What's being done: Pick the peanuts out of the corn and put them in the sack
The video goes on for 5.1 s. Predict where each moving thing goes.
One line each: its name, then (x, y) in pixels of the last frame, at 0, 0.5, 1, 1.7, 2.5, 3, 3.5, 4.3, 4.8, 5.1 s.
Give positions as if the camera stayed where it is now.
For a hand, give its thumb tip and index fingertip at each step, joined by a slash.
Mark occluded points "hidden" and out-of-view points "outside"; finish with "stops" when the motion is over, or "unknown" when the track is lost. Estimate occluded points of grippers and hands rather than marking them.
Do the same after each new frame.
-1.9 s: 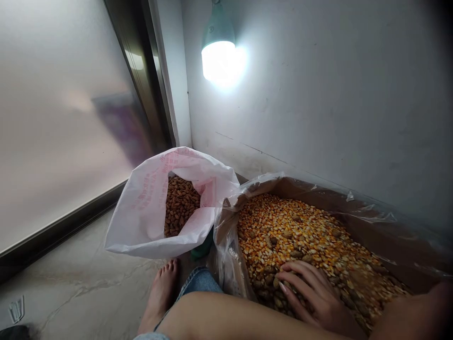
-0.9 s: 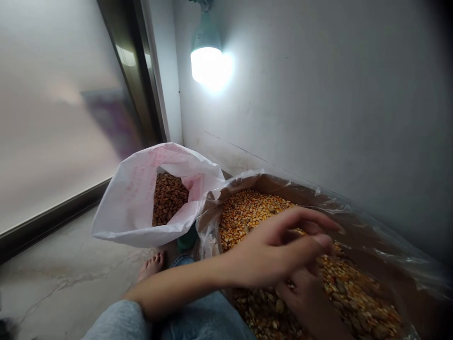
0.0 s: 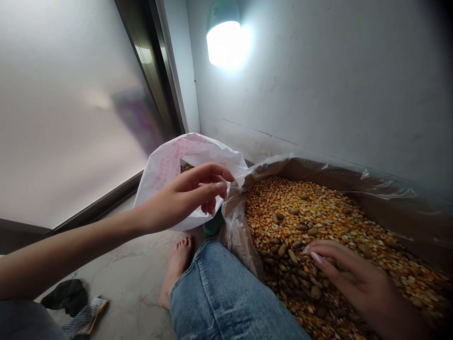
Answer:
handful of peanuts: hidden hidden hidden hidden hidden hidden hidden hidden (308, 210) (320, 230)
left hand: (224, 188)/(234, 185) (261, 175)/(271, 175) (315, 213)/(323, 215) (272, 223)/(286, 226) (268, 220)/(276, 212) (271, 220)/(274, 212) (267, 231)/(269, 226) (334, 216)/(329, 216) (325, 201)/(313, 213) (330, 241)/(322, 233)
right hand: (317, 260)/(308, 255) (319, 261)/(312, 254) (321, 260)/(313, 252) (305, 253)/(301, 241) (312, 247)/(306, 238) (312, 249)/(308, 238) (303, 263)/(296, 258) (333, 242)/(322, 233) (353, 234)/(345, 234) (331, 246)/(332, 239)

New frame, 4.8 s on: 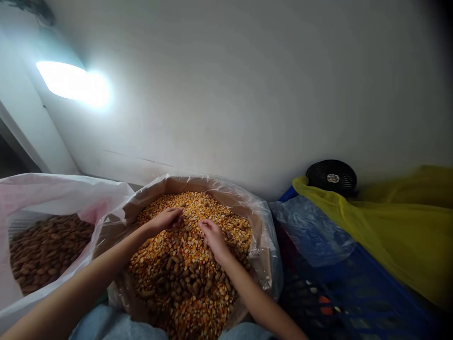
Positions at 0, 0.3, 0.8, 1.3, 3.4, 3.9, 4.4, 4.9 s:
handful of peanuts: (177, 219) (187, 230) (178, 213) (176, 236) (165, 216) (165, 215) (175, 218) (183, 235)
left hand: (184, 207)/(182, 219) (192, 236)/(190, 231) (182, 202)/(183, 212) (179, 243)/(180, 237) (172, 201)/(170, 215) (171, 201)/(170, 214) (185, 219)/(181, 222) (190, 239)/(188, 234)
right hand: (200, 223)/(198, 226) (194, 238)/(195, 233) (217, 216)/(214, 217) (202, 247)/(207, 240) unknown

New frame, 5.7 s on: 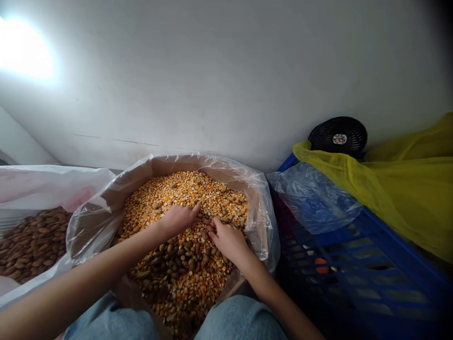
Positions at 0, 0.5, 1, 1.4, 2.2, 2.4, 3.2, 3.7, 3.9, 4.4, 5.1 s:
handful of peanuts: (190, 216) (182, 200) (180, 207) (188, 219) (175, 210) (172, 209) (163, 237) (124, 225) (43, 222) outside hidden
handful of peanuts: (214, 230) (233, 221) (213, 234) (221, 240) (206, 247) (217, 248) (209, 224) (208, 219) (208, 214) (152, 216) (20, 232)
left hand: (199, 217)/(198, 212) (185, 187)/(185, 195) (186, 193)/(189, 196) (197, 222)/(201, 221) (185, 204)/(191, 202) (181, 197)/(181, 201) (164, 242)/(167, 239) (130, 233)/(133, 230) (62, 225)/(71, 222) outside/(3, 243) outside
right hand: (212, 232)/(213, 229) (240, 212)/(233, 213) (204, 235)/(206, 232) (212, 228)/(211, 229) (201, 252)/(200, 249) (203, 235)/(203, 239) (208, 225)/(206, 216) (201, 222)/(204, 214) (199, 216)/(204, 210) (134, 207)/(146, 209) outside

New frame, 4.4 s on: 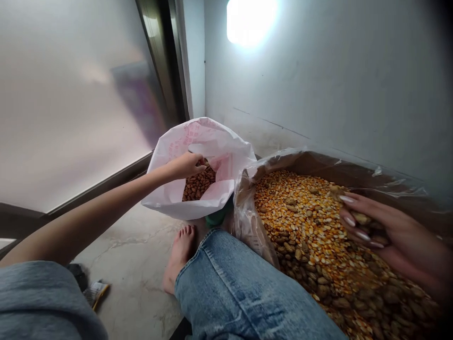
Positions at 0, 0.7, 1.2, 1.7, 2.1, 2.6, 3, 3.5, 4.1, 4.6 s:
handful of peanuts: (368, 227) (212, 166) hidden hidden hidden hidden hidden hidden hidden hidden
left hand: (206, 168)/(203, 168) (192, 174)/(199, 172) (193, 177)/(199, 176) (297, 221)/(301, 220) (314, 221)/(321, 222) (298, 212)/(302, 210) (300, 210)/(298, 208) (322, 197)/(317, 191) (311, 238)/(294, 233) (298, 245)/(291, 241)
right hand: (339, 202)/(342, 210) (206, 152)/(205, 156) (261, 157)/(240, 163) (321, 220)/(318, 217) (323, 221)/(316, 220) (320, 225)/(312, 222) (319, 227)/(310, 225) (334, 224)/(322, 222) (319, 250)/(310, 244) (312, 264)/(304, 253)

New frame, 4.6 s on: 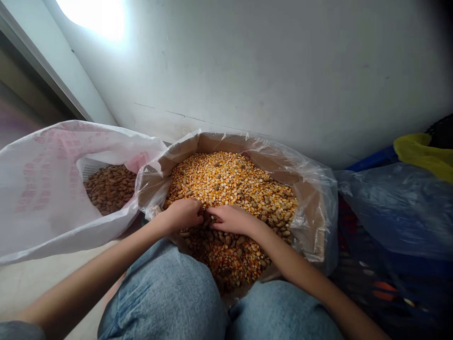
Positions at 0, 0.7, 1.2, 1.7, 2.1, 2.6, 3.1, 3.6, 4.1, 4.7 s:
handful of peanuts: hidden (195, 198) hidden hidden hidden (191, 201) (193, 202) (195, 204) (198, 205) (200, 205)
handful of peanuts: hidden hidden (241, 186) (240, 189) (240, 191) (239, 194) (242, 197) (246, 200) (249, 203) (253, 206)
left hand: (201, 216)/(199, 215) (199, 197)/(205, 189) (207, 221)/(200, 215) (207, 211)/(201, 217) (215, 203)/(205, 215) (204, 187)/(208, 201) (207, 216)/(201, 218) (212, 214)/(206, 218) (213, 196)/(211, 206) unknown
right hand: (213, 226)/(209, 220) (209, 222)/(209, 218) (246, 181)/(241, 184) (211, 235)/(211, 221) (212, 229)/(210, 222) (236, 187)/(229, 193) (216, 221)/(219, 223) (225, 230)/(220, 223) (246, 190)/(239, 196) (227, 228)/(225, 224)

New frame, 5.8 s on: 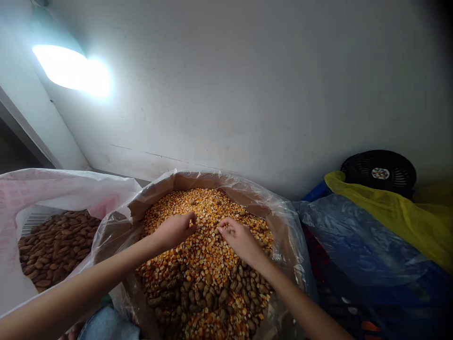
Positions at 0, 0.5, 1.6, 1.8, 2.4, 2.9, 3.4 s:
handful of peanuts: (190, 223) (185, 225) (168, 201) (163, 196) (193, 203) (158, 195) hidden
handful of peanuts: (226, 230) (233, 228) (232, 216) (244, 219) (220, 205) (233, 198) hidden
left hand: (199, 226)/(193, 228) (195, 216)/(192, 221) (178, 189)/(175, 195) (170, 188)/(169, 189) (199, 203)/(195, 203) (164, 182)/(166, 187) (13, 187)/(24, 187)
right hand: (221, 226)/(221, 231) (224, 216)/(223, 219) (221, 214)/(221, 216) (237, 205)/(232, 208) (216, 205)/(215, 202) (229, 188)/(226, 187) (19, 171)/(65, 165)

